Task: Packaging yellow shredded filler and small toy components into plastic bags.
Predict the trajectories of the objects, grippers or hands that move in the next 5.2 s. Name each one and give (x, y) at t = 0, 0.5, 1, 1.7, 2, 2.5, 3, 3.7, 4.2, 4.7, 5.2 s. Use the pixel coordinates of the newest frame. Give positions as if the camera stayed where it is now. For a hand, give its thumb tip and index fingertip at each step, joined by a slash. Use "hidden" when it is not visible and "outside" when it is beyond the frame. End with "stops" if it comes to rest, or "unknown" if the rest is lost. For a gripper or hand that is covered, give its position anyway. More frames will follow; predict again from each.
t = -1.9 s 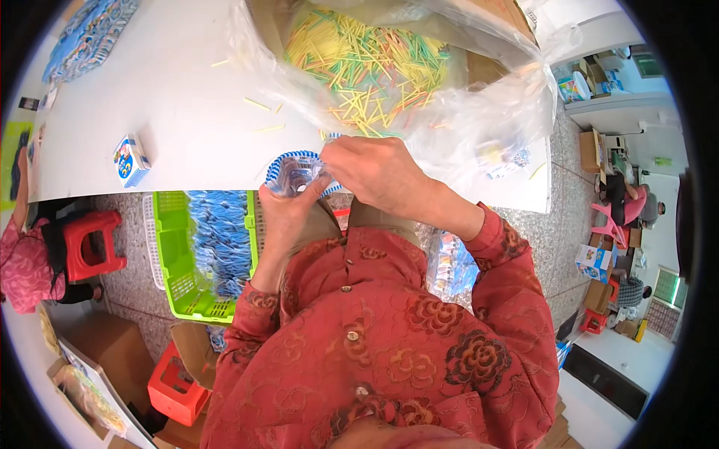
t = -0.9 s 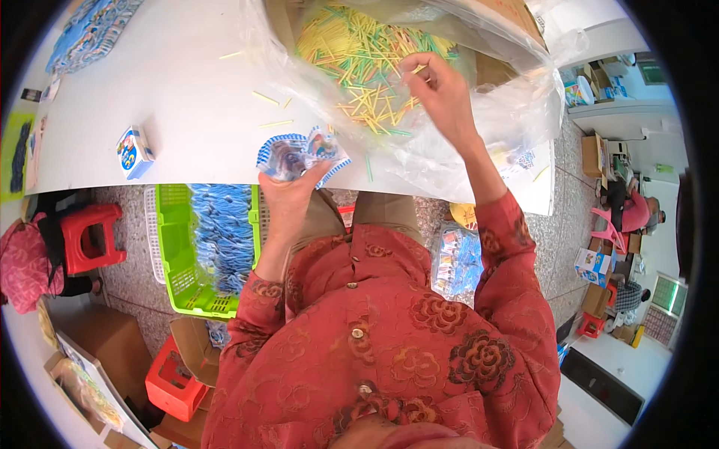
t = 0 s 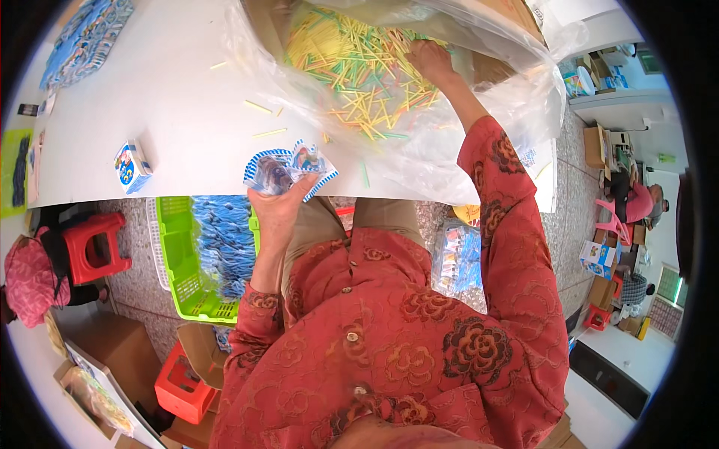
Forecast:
stack of blue-striped plastic bags: (270, 173) (267, 173) (271, 173) (269, 175) (269, 175) (276, 173) (307, 148) (326, 129) (327, 118) (316, 121) (288, 124)
blue-striped plastic bag: (312, 165) (309, 164) (314, 163) (313, 165) (314, 164) (320, 163) (346, 141) (361, 131) (359, 124) (360, 125) (345, 128)
bunch of yellow sticks: hidden hidden hidden (423, 51) (433, 52) (383, 95) (412, 86) (390, 93) (380, 92) (363, 110) (346, 106)
left hand: (311, 174)/(296, 156) (309, 175)/(294, 157) (314, 174)/(298, 156) (313, 176)/(297, 159) (316, 176)/(297, 156) (320, 175)/(304, 155) (339, 157)/(330, 144) (346, 142)/(336, 127) (353, 131)/(343, 115) (355, 134)/(344, 113) (331, 137)/(321, 118)
right hand: (407, 56)/(414, 54) (411, 59)/(413, 53) (403, 70)/(406, 62) (414, 58)/(424, 54) (414, 57)/(412, 60) (372, 98)/(380, 91) (389, 95)/(384, 91) (369, 114)/(369, 104) (375, 80)/(359, 84) (367, 92)/(348, 86) (365, 111)/(361, 114)

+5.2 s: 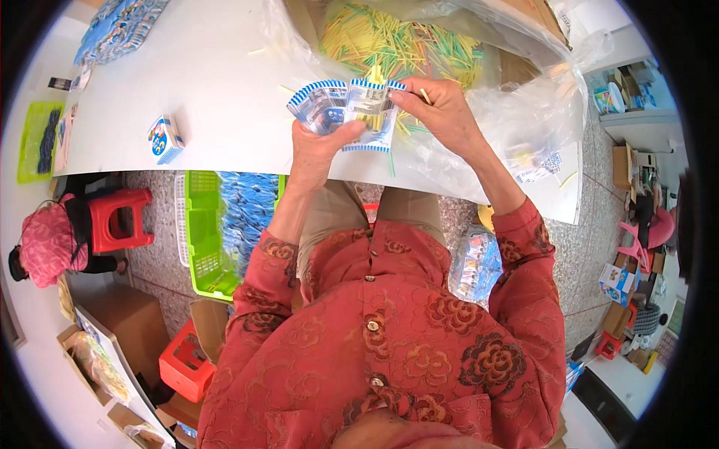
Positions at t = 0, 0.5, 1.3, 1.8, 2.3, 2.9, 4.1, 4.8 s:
stack of blue-striped plastic bags: (319, 107) (266, 130) (241, 151) (272, 143) (273, 147) (299, 148) (287, 152) (278, 157)
blue-striped plastic bag: (372, 113) (379, 102) (253, 124) stops
blue-striped plastic bag: hidden hidden hidden (302, 142) (299, 141) (330, 143) (319, 150) (310, 154)
bunch of yellow sticks: (374, 93) (380, 110) (298, 120) (254, 130) stops
left hand: (359, 121)/(351, 103) (282, 128)/(288, 121) (263, 148)/(258, 139) (302, 153)/(292, 133) (310, 155)/(296, 140) (331, 159)/(319, 145) (325, 161)/(309, 139) (316, 165)/(301, 145)
right hand: (392, 99)/(389, 102) (391, 85)/(389, 82) (262, 98)/(263, 100) (305, 124)/(310, 117) (323, 138)/(312, 114) (341, 153)/(340, 142) (425, 45)/(433, 49) (411, 54)/(422, 43)

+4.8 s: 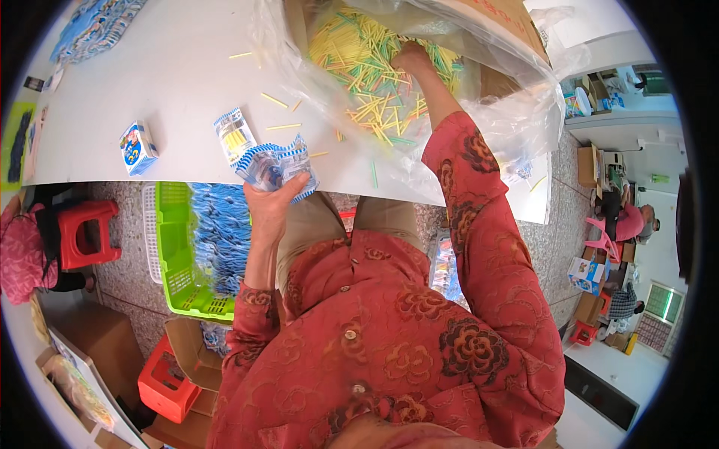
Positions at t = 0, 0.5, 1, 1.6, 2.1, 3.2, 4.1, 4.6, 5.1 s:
stack of blue-striped plastic bags: (263, 167) (257, 169) (254, 171) (256, 170) (262, 168) (265, 167) (292, 162) (297, 163) (311, 151)
blue-striped plastic bag: (297, 165) (292, 167) (289, 168) (292, 169) (298, 167) (301, 165) (329, 159) (336, 160) (348, 151)
bunch of yellow sticks: hidden hidden hidden (402, 64) (406, 83) (408, 83) (402, 97) (400, 107) (427, 117)
left hand: (303, 176)/(287, 155) (298, 177)/(279, 157) (295, 177)/(275, 157) (297, 178)/(275, 156) (301, 178)/(282, 156) (306, 177)/(288, 156) (336, 176)/(320, 151) (341, 175)/(325, 153) (351, 166)/(338, 147)
right hand: (391, 64)/(401, 54) (384, 59)/(397, 50) (385, 61)/(400, 59) (392, 70)/(399, 65) (391, 81)/(396, 72) (393, 73)/(395, 69) (389, 90)/(385, 84) (384, 99)/(382, 90) (401, 115)/(384, 110)

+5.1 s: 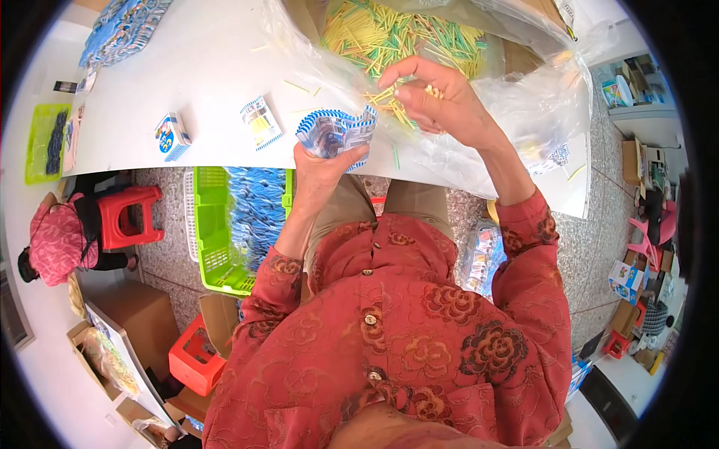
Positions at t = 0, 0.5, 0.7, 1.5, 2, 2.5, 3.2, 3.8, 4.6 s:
stack of blue-striped plastic bags: (324, 132) (336, 130) (332, 127) (338, 130) (344, 133) (362, 142) (385, 124) (384, 113) (390, 117)
blue-striped plastic bag: (361, 131) (373, 127) (368, 117) (382, 123) (383, 130) (392, 135) (407, 101) (415, 97) (422, 106)
bunch of yellow sticks: (430, 92) (427, 98) (426, 101) (421, 111) (403, 115) (408, 122) (418, 99) (442, 90) (447, 102)
left hand: (364, 146)/(351, 128) (364, 144)/(355, 127) (367, 141)/(358, 122) (369, 144)/(359, 128) (372, 149)/(365, 131) (371, 152)/(364, 138) (396, 137)/(390, 119) (401, 125)/(397, 110) (403, 129)/(395, 113)
right hand: (401, 91)/(385, 88) (374, 148)/(366, 135) (364, 134)/(368, 123) (417, 39)/(393, 42) (391, 51)/(368, 50) (388, 63)/(371, 62) (417, 41)/(403, 38) (456, 39)/(445, 34) (460, 51)/(449, 45)

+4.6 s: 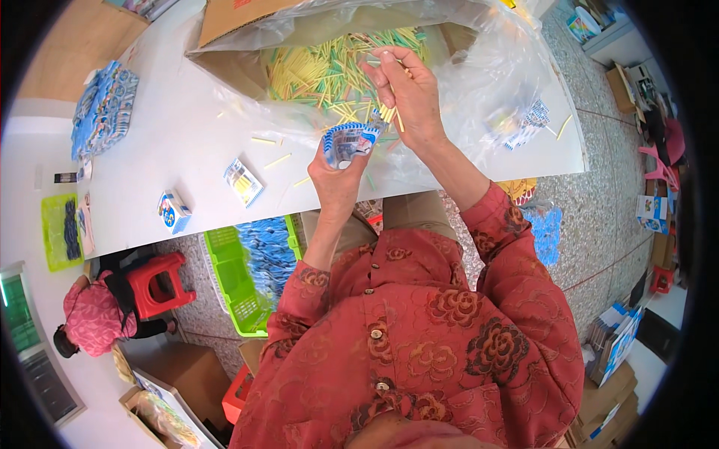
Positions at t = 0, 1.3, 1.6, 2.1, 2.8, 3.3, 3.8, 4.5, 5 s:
stack of blue-striped plastic bags: (348, 144) (339, 99) (332, 85) (310, 111) (269, 142) (270, 149) (227, 208) (226, 237) (234, 220)
blue-striped plastic bag: (375, 121) (367, 108) (357, 96) (346, 111) (321, 126) (321, 134) (331, 153) (248, 182) (232, 175)
bunch of yellow sticks: (390, 112) (368, 67) (362, 74) (350, 87) (323, 134) (322, 144) (334, 157) (254, 186) (233, 179)
left hand: (364, 151)/(352, 138) (369, 112)/(356, 100) (358, 96)/(348, 85) (348, 121)/(333, 100) (304, 140)/(289, 124) (302, 149)/(288, 136) (242, 199)/(238, 192) (239, 228)/(235, 223) (249, 215)/(245, 208)
right hand: (383, 57)/(372, 55) (353, 46)/(344, 46) (341, 43)/(329, 50) (362, 94)/(349, 87) (338, 112)/(336, 106) (332, 122)/(319, 112) (345, 146)/(336, 138) (253, 172)/(239, 160) (237, 184)/(234, 178)

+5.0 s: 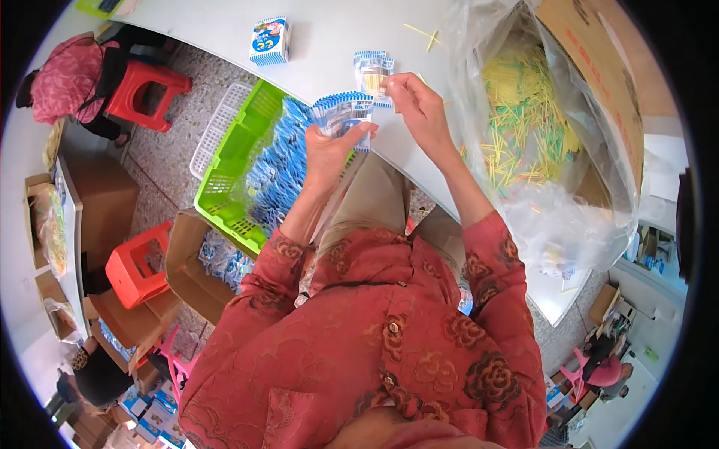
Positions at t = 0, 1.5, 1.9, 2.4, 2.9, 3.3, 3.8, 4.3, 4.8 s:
stack of blue-striped plastic bags: (343, 116) (394, 138) (397, 138) (408, 149) (400, 141) (399, 140) (399, 141) (397, 141) (403, 144)
blue-striped plastic bag: hidden (427, 158) (432, 167) (441, 176) (427, 162) (426, 161) (427, 163) (426, 163) (431, 167)
left hand: (365, 128)/(365, 118) (421, 171)/(421, 151) (425, 170)/(424, 150) (433, 176)/(427, 157) (428, 173)/(422, 149) (426, 170)/(420, 146) (426, 174)/(420, 146) (425, 174)/(419, 146) (429, 176)/(426, 150)
right hand: (383, 94)/(385, 86) (444, 160)/(445, 145) (461, 176)/(464, 163) (468, 171)/(470, 166) (526, 138)/(526, 126) (521, 128)/(512, 109) (512, 125)/(509, 114) (510, 123)/(510, 116) (528, 129)/(530, 124)

